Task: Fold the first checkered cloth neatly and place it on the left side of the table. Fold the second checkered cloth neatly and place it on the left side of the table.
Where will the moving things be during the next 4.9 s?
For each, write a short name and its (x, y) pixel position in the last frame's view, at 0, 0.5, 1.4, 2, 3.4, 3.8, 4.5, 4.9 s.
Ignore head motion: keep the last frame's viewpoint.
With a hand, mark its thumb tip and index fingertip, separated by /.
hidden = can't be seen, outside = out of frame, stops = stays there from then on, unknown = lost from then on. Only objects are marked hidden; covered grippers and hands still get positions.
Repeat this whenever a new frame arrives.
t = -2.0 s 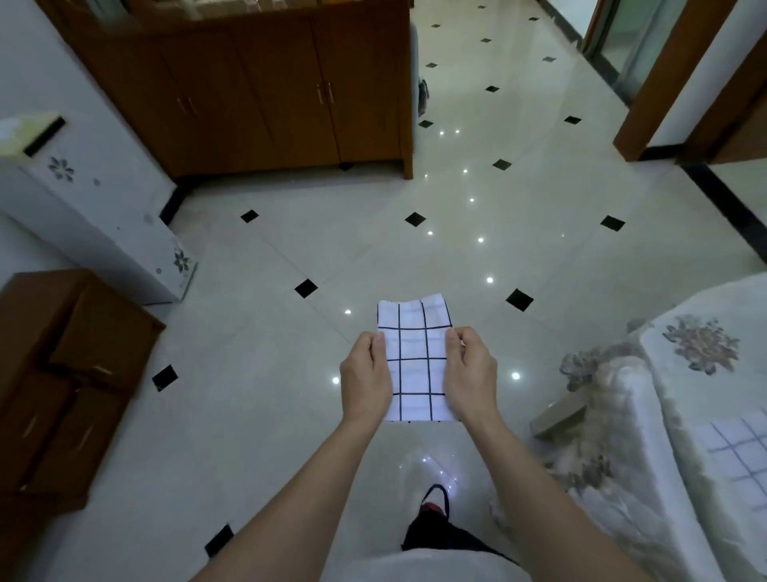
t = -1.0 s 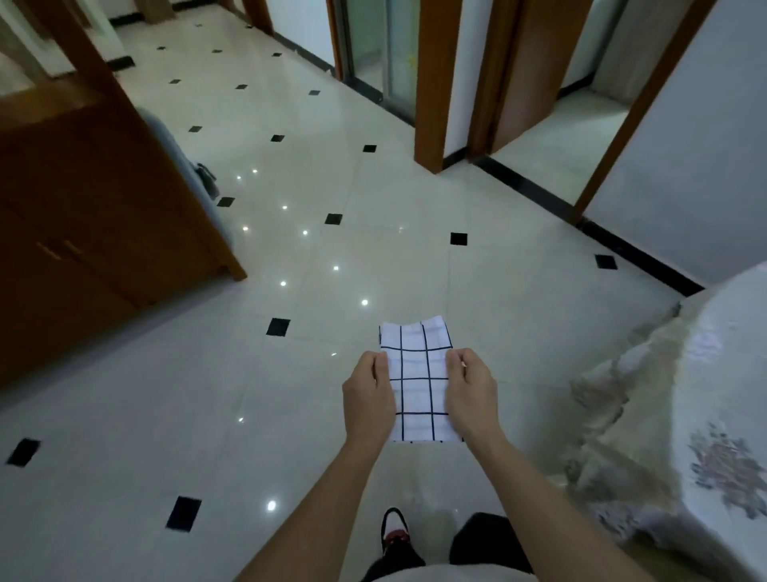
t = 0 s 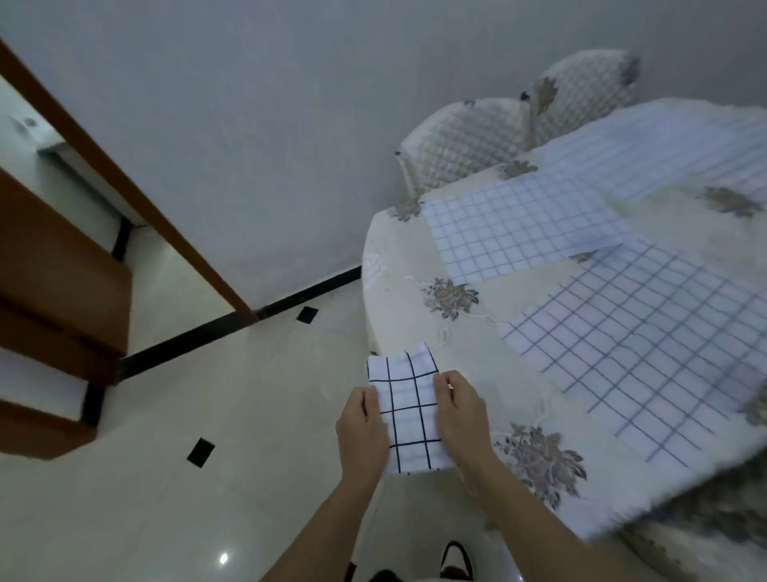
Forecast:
small folded white checkered cloth: (410, 410) (541, 432) (569, 455) (569, 451) hidden hidden hidden hidden
left hand: (369, 392)/(379, 414) (528, 385)/(524, 398) (568, 408)/(555, 415) (559, 401)/(553, 401) outside outside outside outside
right hand: (438, 377)/(436, 400) (591, 428)/(572, 439) (622, 478)/(608, 481) (626, 477)/(616, 486) outside unknown

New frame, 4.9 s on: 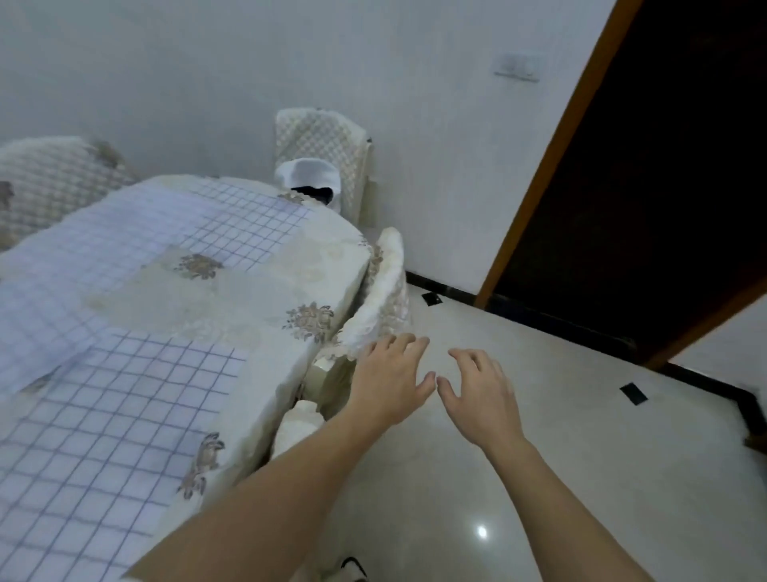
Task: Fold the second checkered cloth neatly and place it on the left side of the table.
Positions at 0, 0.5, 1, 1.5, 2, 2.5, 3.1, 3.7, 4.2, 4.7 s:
white cloth with black grid: (108, 450) (108, 450) (108, 450) (105, 444) (134, 422) (165, 429) (174, 436) (166, 437) (170, 439) (173, 440)
left hand: (432, 374)/(421, 346) (213, 382)/(191, 368) (164, 497)/(123, 500) (167, 514)/(140, 506) (170, 541)/(154, 501) (133, 559)/(143, 551) (54, 532)/(66, 546) (94, 498)/(69, 492) (187, 473)/(151, 461) (187, 474)/(151, 461)
right hand: (441, 377)/(452, 353) (246, 357)/(239, 330) (214, 401)/(187, 389) (212, 408)/(190, 410) (243, 387)/(230, 392) (263, 387)/(264, 395) (221, 355)/(224, 359) (191, 355)/(188, 349) (232, 361)/(224, 339) (232, 338)/(232, 327)

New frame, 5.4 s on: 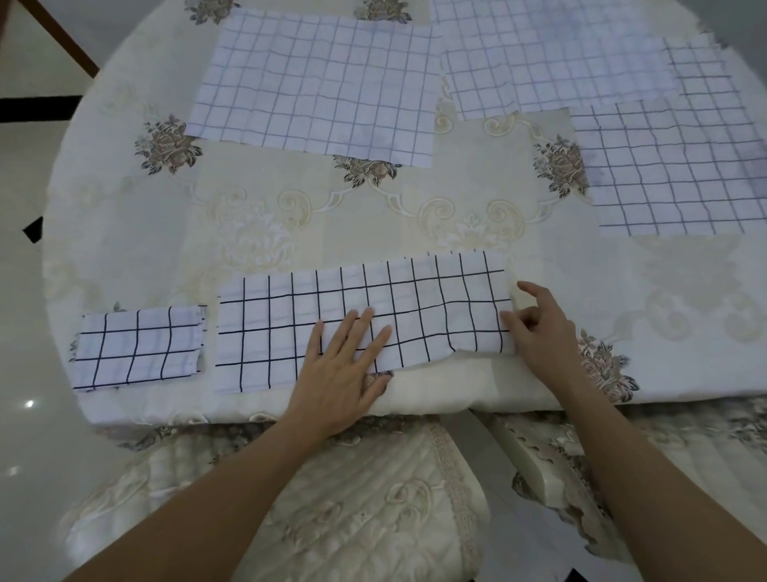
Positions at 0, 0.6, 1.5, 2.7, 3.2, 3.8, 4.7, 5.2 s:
white cloth with black grid: (366, 320) (362, 325) (363, 324) (363, 324) (354, 326) (351, 328) (383, 353) (391, 347)
left hand: (386, 373)/(384, 326) (379, 379)/(376, 332) (331, 334)/(315, 292) (291, 342)/(271, 300) (278, 348)/(263, 307) (367, 331)/(378, 303) (501, 289)/(517, 278) (519, 282)/(526, 280)
right hand: (505, 315)/(517, 287) (503, 353)/(505, 297) (396, 313)/(408, 270) (393, 317)/(406, 273) (474, 294)/(505, 269) (475, 306)/(509, 313) (520, 313)/(528, 309) (521, 318)/(540, 327)

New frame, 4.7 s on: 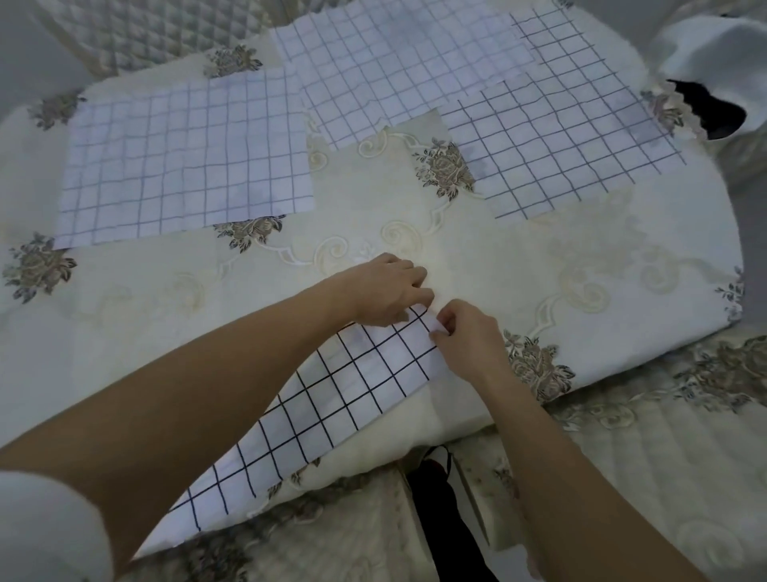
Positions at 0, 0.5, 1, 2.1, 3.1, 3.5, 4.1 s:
white cloth with black grid: (318, 414) (322, 406) (359, 378) (353, 386) (305, 405) (303, 404) (296, 407)
left hand: (410, 315)/(424, 298) (425, 303)/(433, 297) (446, 280)/(445, 278) (412, 275)/(421, 272) (223, 454)/(224, 444) (226, 517)/(244, 478) (225, 524)/(241, 479)
right hand: (436, 334)/(440, 329) (438, 340)/(456, 344) (469, 300)/(482, 322) (459, 300)/(448, 303) (286, 487)/(289, 468) (289, 492)/(281, 463) (278, 513)/(268, 480)

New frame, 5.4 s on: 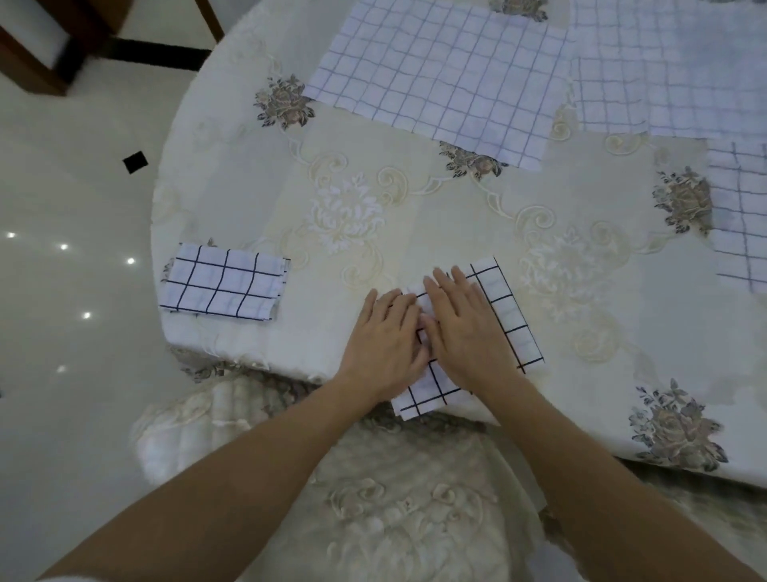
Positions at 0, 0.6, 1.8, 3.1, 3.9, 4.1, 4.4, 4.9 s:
white cloth with black grid: (458, 338) (458, 338) (474, 304) (466, 304) (463, 321) (465, 321) (486, 295) (481, 297)
left hand: (423, 339)/(414, 311) (434, 344)/(415, 296) (447, 313)/(430, 269) (450, 320)/(433, 291) (523, 287)/(545, 284) (530, 284)/(554, 278) (468, 367)/(484, 358) (472, 374)/(485, 361)
right hand: (427, 312)/(433, 285) (470, 312)/(489, 266) (512, 253)/(531, 262) (513, 311)/(539, 272) (528, 321)/(551, 326) (528, 322)/(548, 328) (545, 323)/(562, 329) (549, 308)/(551, 318)

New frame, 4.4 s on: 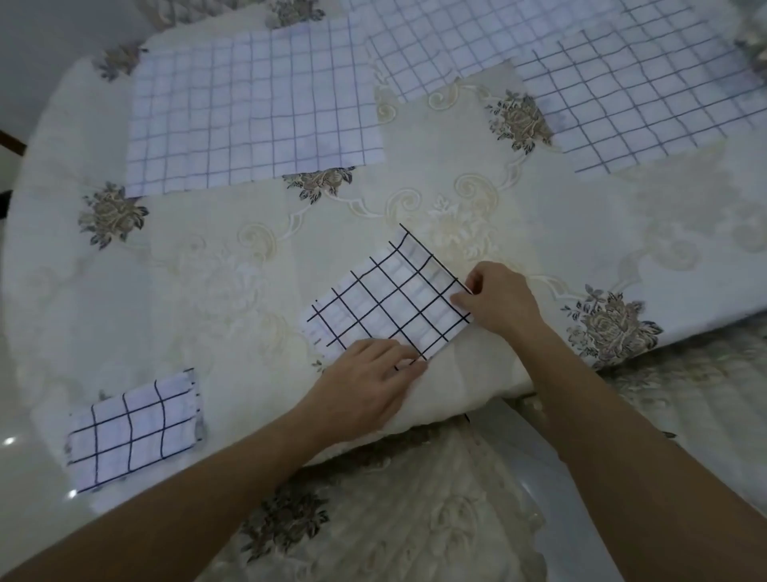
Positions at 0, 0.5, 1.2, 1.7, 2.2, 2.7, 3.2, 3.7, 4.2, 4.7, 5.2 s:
white cloth with black grid: (389, 302) (385, 306) (331, 323) (310, 348) (316, 344) (313, 355) (326, 357) (327, 354) (313, 355) stops
left hand: (405, 381)/(417, 362) (412, 385)/(419, 364) (400, 408)/(395, 368) (338, 417)/(329, 366) (332, 402)/(329, 362) (341, 392)/(335, 343) (358, 374)/(340, 351) (363, 373)/(339, 333) (362, 373)/(338, 326) (372, 379)/(326, 329) (371, 329)/(358, 285)
right hand: (456, 297)/(472, 296) (452, 282)/(460, 289) (384, 327)/(384, 326) (359, 368)/(352, 357) (365, 393)/(355, 367) (391, 390)/(375, 341) (420, 361)/(420, 326) (439, 342)/(444, 358) (332, 358)/(330, 321) (373, 339)/(381, 286) (375, 339)/(382, 286)

